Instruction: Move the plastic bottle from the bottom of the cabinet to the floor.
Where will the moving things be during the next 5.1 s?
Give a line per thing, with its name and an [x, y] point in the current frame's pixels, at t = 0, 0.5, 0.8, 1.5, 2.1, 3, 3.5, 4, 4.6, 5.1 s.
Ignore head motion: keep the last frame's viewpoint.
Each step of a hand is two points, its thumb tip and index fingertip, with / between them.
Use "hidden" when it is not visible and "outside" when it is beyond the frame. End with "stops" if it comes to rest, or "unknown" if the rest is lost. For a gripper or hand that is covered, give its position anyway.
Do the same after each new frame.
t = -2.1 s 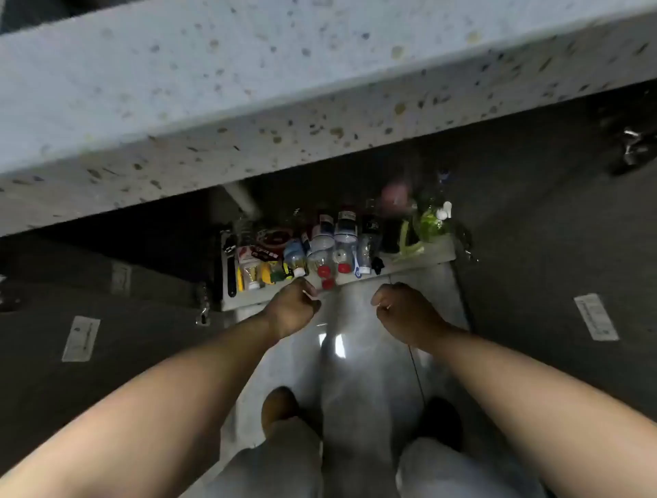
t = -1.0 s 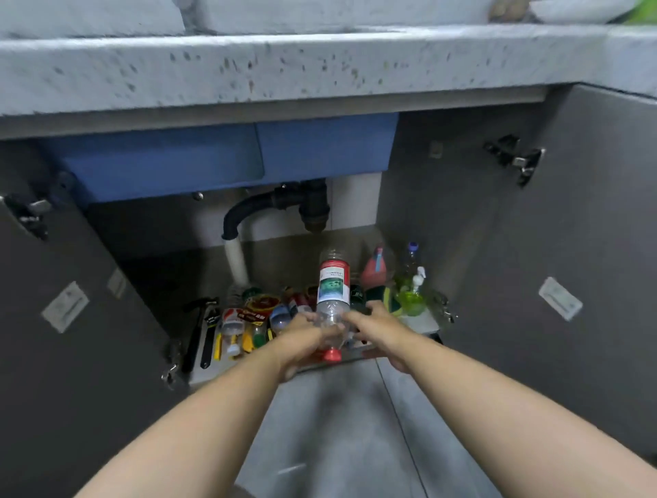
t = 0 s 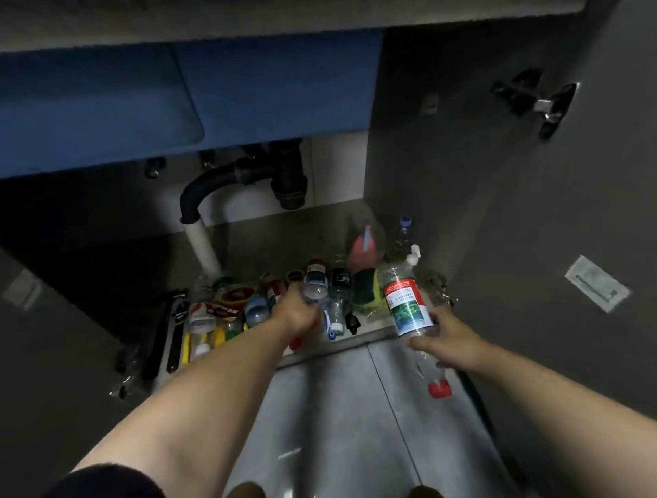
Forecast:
red-label water bottle with red cap: [413, 321] [376, 315] [398, 332] [426, 387] [428, 361] [448, 356] stops
red-label water bottle with red cap: [315, 284] [317, 283] [317, 289] [381, 396] [402, 371] [430, 354] [423, 360] stops
left hand: [325, 304]/[309, 290] [326, 292]/[309, 283] [331, 298]/[309, 288] [398, 410]/[379, 398] [407, 382]/[395, 359] [388, 368]/[397, 362] [349, 369]/[363, 366] [297, 315]/[293, 298] [293, 310]/[280, 281] [306, 306]/[285, 279]
right hand: [404, 340]/[417, 313] [371, 330]/[380, 313] [388, 344]/[399, 324] [428, 412]/[436, 376] [424, 406]/[430, 362] [430, 392]/[427, 360] [402, 387]/[389, 367] [336, 312]/[336, 298] [324, 289]/[340, 262] [322, 297]/[342, 270]

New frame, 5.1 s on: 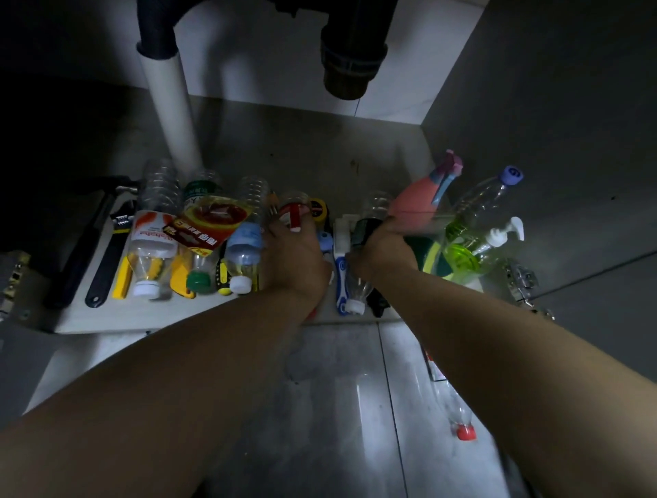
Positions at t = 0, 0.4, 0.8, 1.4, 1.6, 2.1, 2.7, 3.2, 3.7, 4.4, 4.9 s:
red-label water bottle with red cap: [295, 236] [319, 231] [398, 331] [375, 415] [370, 392] [376, 381] [406, 379] [411, 379] [401, 394] stops
dark-green-label bottle with white cap: [365, 249] [378, 239] [462, 346] [429, 394] [425, 377] [434, 375] stops
clear bottle with blue label: [245, 236] [245, 236] [245, 236] [245, 236] [245, 236] [245, 236] [245, 236] [245, 236] [245, 236] [251, 238] [270, 234]
left hand: [325, 263]/[303, 212] [335, 244]/[310, 203] [413, 367]/[402, 291] [396, 428]/[374, 388] [387, 405]/[368, 368] [390, 395]/[366, 353] [416, 389]/[391, 347] [424, 396]/[400, 344] [346, 381]/[349, 355] [170, 242]/[135, 199] [162, 232]/[133, 202]
right hand: [349, 255]/[388, 223] [363, 241]/[406, 214] [453, 364]/[486, 322] [424, 411]/[450, 373] [427, 392]/[449, 358] [431, 430]/[433, 379] [433, 417]/[435, 372] [436, 422]/[440, 372] [406, 406]/[383, 374] [232, 246]/[262, 233] [251, 243]/[284, 236]

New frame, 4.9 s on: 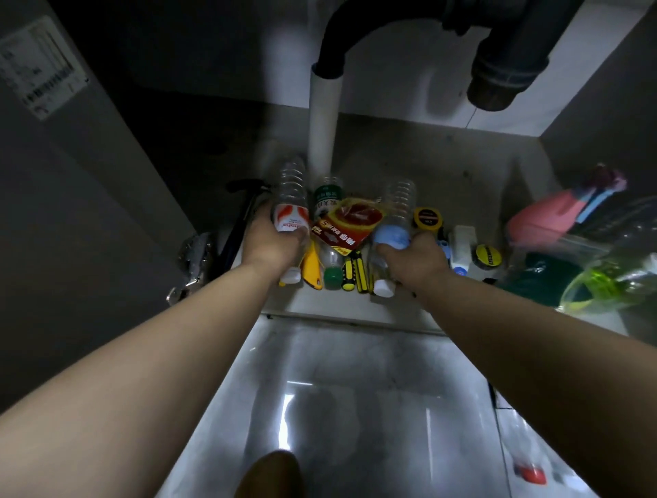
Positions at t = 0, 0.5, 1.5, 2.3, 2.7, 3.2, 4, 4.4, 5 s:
clear bottle with white and red label: [292, 219] [423, 323] [419, 397] [449, 397] [450, 390] [457, 398] stops
clear bottle with blue label: [391, 238] [464, 359] [477, 401] [486, 404] stops
green-and-white-label bottle with green cap: [330, 232] [330, 232] [330, 232] [330, 232] [330, 232] [330, 232] [328, 223] [338, 213] [440, 413]
red and yellow packet: [349, 223] [349, 223] [349, 223] [349, 223] [349, 223] [349, 223] [346, 228] [374, 214] [508, 420]
left hand: [307, 228]/[284, 201] [448, 374]/[404, 295] [428, 415]/[404, 366] [430, 414]/[426, 377] [406, 401]/[420, 389] [356, 322]/[370, 313] [352, 256]/[327, 196] [355, 248]/[321, 201] [445, 482]/[425, 382]
right hand: [380, 245]/[407, 241] [453, 403]/[477, 375] [460, 465]/[471, 401] [449, 464]/[441, 396] [430, 455]/[428, 393] [424, 406]/[407, 381] [350, 224]/[363, 205] [378, 219]/[389, 206] [520, 425]/[511, 391]

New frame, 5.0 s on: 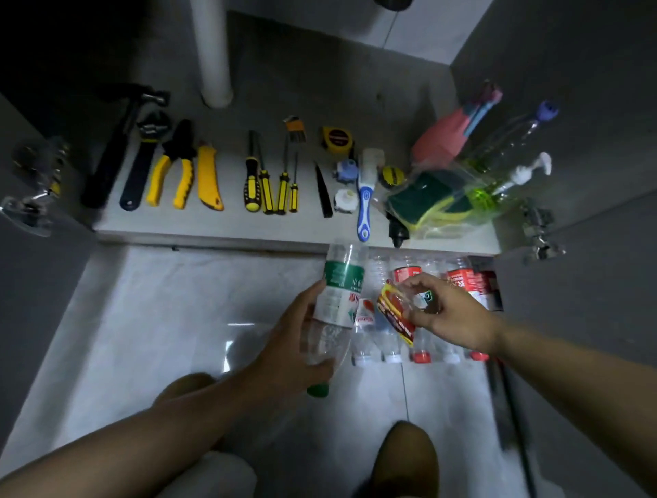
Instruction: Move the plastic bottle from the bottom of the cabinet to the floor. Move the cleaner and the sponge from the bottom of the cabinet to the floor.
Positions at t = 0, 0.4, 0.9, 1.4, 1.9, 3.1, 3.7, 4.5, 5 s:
green-and-white-label bottle with green cap: [337, 311] [320, 315] [335, 314] [381, 321] [431, 318] [446, 310] [448, 305] stops
red and yellow packet: [396, 313] [411, 323] [456, 292] [469, 283] [471, 288] stops
pump bottle of green soap: [493, 194] [493, 194] [493, 194] [493, 194] [493, 194] [493, 194] [493, 194] [541, 169] [436, 192]
left hand: [339, 366]/[325, 288] [334, 351]/[308, 289] [349, 349]/[328, 288] [391, 364]/[372, 297] [416, 358]/[409, 299] [346, 329]/[347, 293] [460, 223]/[471, 218] [517, 205]/[507, 152] [488, 176]/[476, 141]
right hand: [405, 315]/[401, 290] [420, 326]/[412, 293] [483, 303]/[465, 279] [456, 318]/[462, 286] [417, 320]/[437, 306] [434, 307]/[465, 294] [558, 160]/[581, 142] [622, 100]/[621, 104] [521, 82]/[513, 94]

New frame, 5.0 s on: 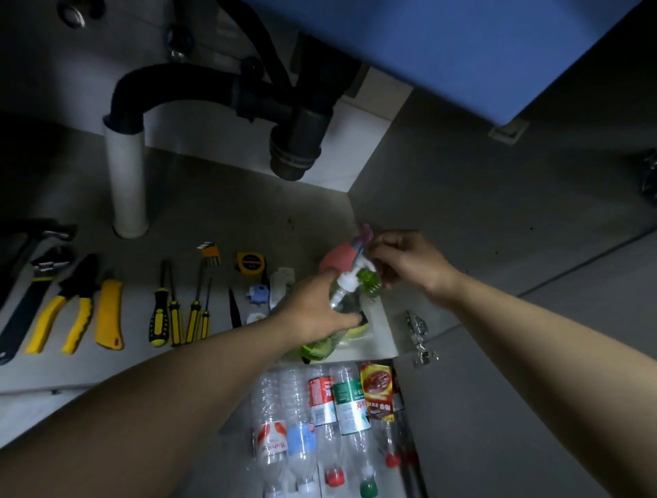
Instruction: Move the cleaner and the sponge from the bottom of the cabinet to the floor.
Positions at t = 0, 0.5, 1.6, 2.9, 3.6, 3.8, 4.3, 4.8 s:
pump bottle of green soap: [331, 318] [301, 300] [362, 455] [304, 402] [220, 409] [218, 404] [230, 402] [230, 402]
pink spray bottle: [344, 255] [345, 259] outside outside stops
left hand: [361, 317]/[353, 285] [327, 276]/[309, 267] [481, 472]/[437, 420] [389, 433]/[366, 373] [190, 309]/[197, 289] [191, 299]/[200, 285] [251, 304]/[259, 297] [280, 297]/[291, 291]
right hand: [373, 252]/[369, 260] [362, 235]/[366, 241] outside [399, 357]/[397, 384] [224, 398]/[227, 390] [225, 398]/[225, 393] [257, 373]/[255, 380] [387, 269]/[398, 238]

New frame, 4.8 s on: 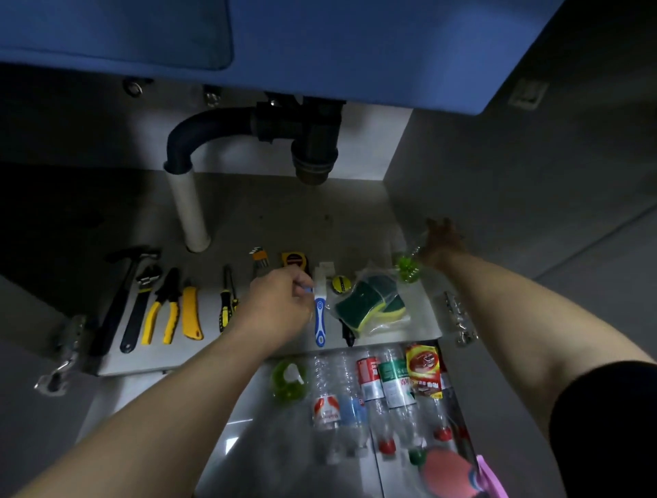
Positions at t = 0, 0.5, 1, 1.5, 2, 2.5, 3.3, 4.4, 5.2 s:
blue-capped bottle of green cleaner: [416, 262] [427, 255] [360, 381] [287, 445] [288, 430] [294, 429] stops
bagged green and yellow sponges: [371, 304] [371, 304] [371, 304] [371, 304] [371, 304] [368, 301] [385, 283] [352, 336] [359, 310]
left hand: [306, 291]/[315, 286] [321, 293]/[326, 286] [321, 310]/[330, 304] [289, 318]/[293, 310] [286, 318]/[293, 311] [303, 319]/[307, 313] [334, 302]/[337, 295] [377, 325]/[370, 333] [349, 307]/[303, 245]
right hand: [417, 254]/[427, 222] [441, 236]/[450, 229] [374, 363]/[380, 350] [291, 441]/[290, 433] [288, 430]/[289, 414] [367, 301]/[408, 300] [388, 281]/[391, 280] [417, 393]/[375, 360] [405, 330]/[392, 297]

